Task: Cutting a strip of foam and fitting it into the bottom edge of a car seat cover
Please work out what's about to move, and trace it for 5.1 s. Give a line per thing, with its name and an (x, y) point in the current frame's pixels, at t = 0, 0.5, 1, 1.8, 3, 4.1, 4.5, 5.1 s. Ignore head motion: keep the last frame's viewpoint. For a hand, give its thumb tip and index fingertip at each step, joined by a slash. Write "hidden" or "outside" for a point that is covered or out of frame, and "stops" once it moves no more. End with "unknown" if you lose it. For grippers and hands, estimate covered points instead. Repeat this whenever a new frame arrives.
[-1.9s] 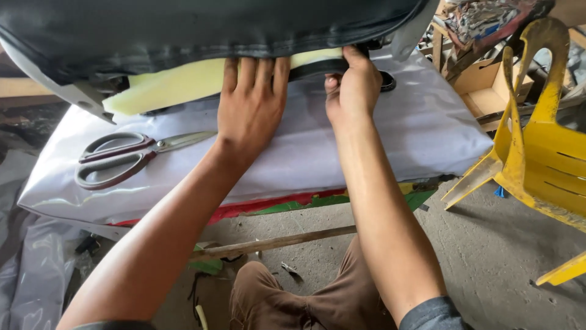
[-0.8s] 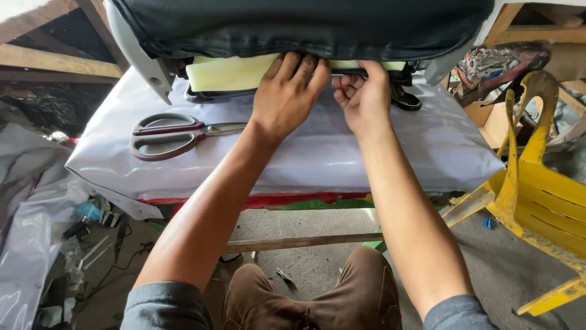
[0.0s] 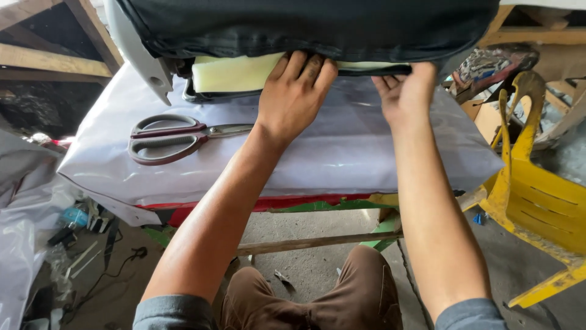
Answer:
pale yellow foam strip: (295, 71) (303, 67) (298, 68) (305, 65) (302, 66) (367, 69) (369, 64) hidden
black vinyl car seat cover: (307, 26) (305, 15) outside (334, 19) (325, 26) (326, 14) (321, 3) (322, 1)
left hand: (315, 65)/(327, 62) (325, 63)/(329, 64) (323, 76)/(323, 74) (246, 83)/(249, 56) (240, 94)/(208, 67) (217, 69)/(229, 62) (222, 59)/(230, 57) (247, 70)/(236, 63)
right hand: (402, 53)/(400, 51) (405, 57)/(408, 59) (335, 55)/(336, 62) (333, 62)/(342, 68) (336, 64)/(346, 64) (323, 52)/(322, 74) (316, 50)/(314, 67) (307, 56)/(297, 63)

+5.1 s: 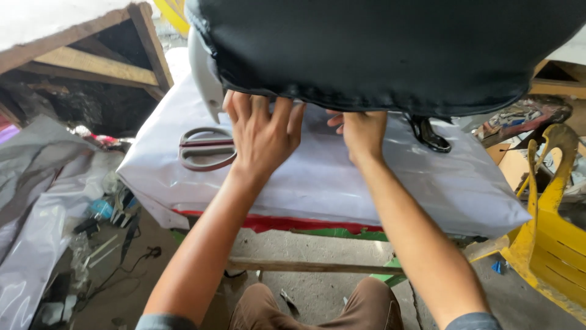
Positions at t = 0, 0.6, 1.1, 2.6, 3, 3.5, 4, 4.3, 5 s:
black vinyl car seat cover: (371, 53) (371, 56) (357, 68) (340, 56) (333, 54) (331, 55) (358, 41) (352, 39) (365, 43)
left hand: (299, 106)/(290, 99) (342, 98)/(338, 110) (343, 105)/(334, 138) (367, 94)/(356, 120) (398, 100)/(394, 119) (394, 101)/(389, 122) (408, 99)/(408, 130) (446, 112)/(438, 131) (465, 108)/(461, 129)
right hand: (348, 95)/(337, 100) (343, 100)/(340, 101) (348, 92)/(346, 100) (392, 105)/(382, 112) (395, 105)/(396, 107) (399, 104)/(407, 101) (446, 114)/(468, 107) (444, 113)/(455, 109) (451, 112)/(453, 113)

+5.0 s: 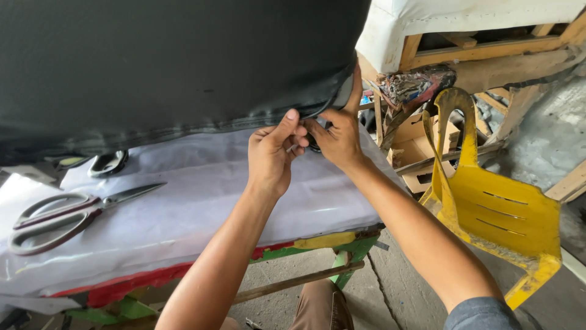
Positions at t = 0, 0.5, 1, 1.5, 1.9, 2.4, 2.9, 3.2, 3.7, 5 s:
black vinyl car seat cover: (179, 68) (178, 72) (177, 77) (171, 79) (176, 85) (185, 83) (194, 75) (177, 58) (181, 46) (170, 73)
left hand: (296, 111)/(302, 132) (304, 118)/(309, 137) (298, 109)/(299, 128) (295, 109)/(296, 133) (270, 120)/(266, 141) (262, 114)/(255, 147) (92, 156)/(105, 161) (89, 158)/(59, 165) (71, 160)/(43, 153) (70, 143)/(78, 169)
right hand: (303, 113)/(304, 114) (308, 101)/(314, 97) (314, 116)/(327, 119) (321, 104)/(356, 98) (298, 98)/(347, 29) (280, 112)/(275, 67) (185, 169)/(192, 152) (116, 149)/(125, 142) (112, 145)/(115, 132) (101, 139)/(108, 144)

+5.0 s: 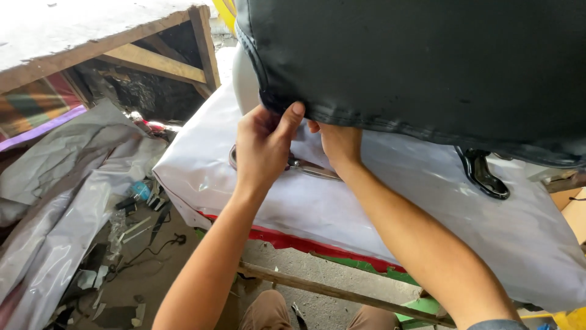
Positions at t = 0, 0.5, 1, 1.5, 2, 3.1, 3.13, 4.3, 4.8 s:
black vinyl car seat cover: (412, 68) (407, 76) (418, 78) (427, 72) (429, 56) (408, 61) (409, 63) (388, 64) (398, 57)
left hand: (302, 105)/(293, 129) (292, 109)/(291, 131) (292, 98)/(292, 117) (291, 98)/(300, 119) (294, 101)/(306, 118) (253, 105)/(273, 112) (254, 105)/(275, 111) (282, 122)/(262, 97) (279, 103)/(221, 64)
right hand: (302, 106)/(304, 112) (305, 108)/(306, 118) (322, 106)/(313, 117) (364, 110)/(346, 121) (357, 103)/(353, 119) (268, 114)/(246, 86) (268, 113)/(245, 87) (270, 99)/(275, 87) (276, 102)/(276, 92)

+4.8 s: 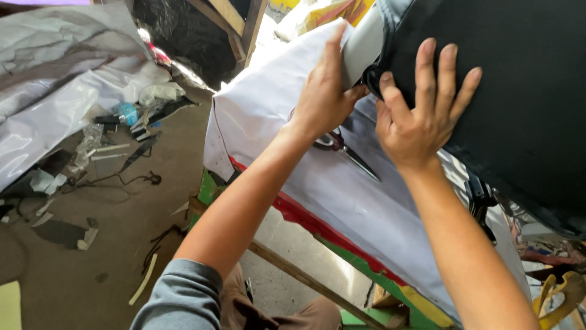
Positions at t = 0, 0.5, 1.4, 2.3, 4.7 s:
scissors with grey and maroon handles: (333, 141) (333, 141) (333, 141) (333, 141) (318, 142)
black vinyl car seat cover: (499, 96) (492, 95) (523, 85) (517, 99) (475, 121)
left hand: (367, 89)/(340, 29) (365, 84)/(349, 33) (372, 68)/(362, 28) (375, 96)/(366, 24) (316, 144)/(322, 138)
right hand: (385, 87)/(384, 79) (388, 94)/(378, 85) (392, 106)/(374, 79) (390, 136)/(378, 106) unknown

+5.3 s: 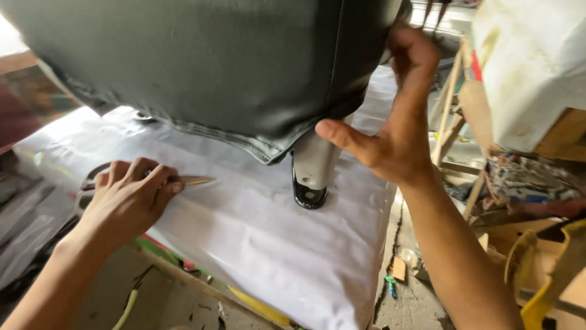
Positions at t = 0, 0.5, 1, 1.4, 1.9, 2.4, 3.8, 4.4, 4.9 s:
scissors with grey and maroon handles: (151, 183) (135, 198) (213, 169) (239, 166) (259, 151) (263, 164) (271, 185) (264, 194) (276, 203)
black vinyl car seat cover: (220, 66) (220, 66) (237, 54) (234, 54) (240, 53) (235, 56) (264, 52) (261, 59) (268, 69)
left hand: (176, 187)/(174, 178) (167, 190)/(151, 190) (264, 151)/(255, 147) (295, 154)/(266, 137) (280, 133)/(281, 128) (278, 151)/(290, 137) (300, 150)/(280, 149) (279, 151)/(278, 151) (275, 159)/(259, 148)
right hand: (324, 123)/(396, 32) (325, 118)/(387, 43) (327, 123)/(390, 36) (327, 119)/(389, 34) (330, 109)/(394, 35) (334, 128)/(389, 33) (316, 132)/(372, 33) (317, 135)/(375, 37) (314, 139)/(380, 39)

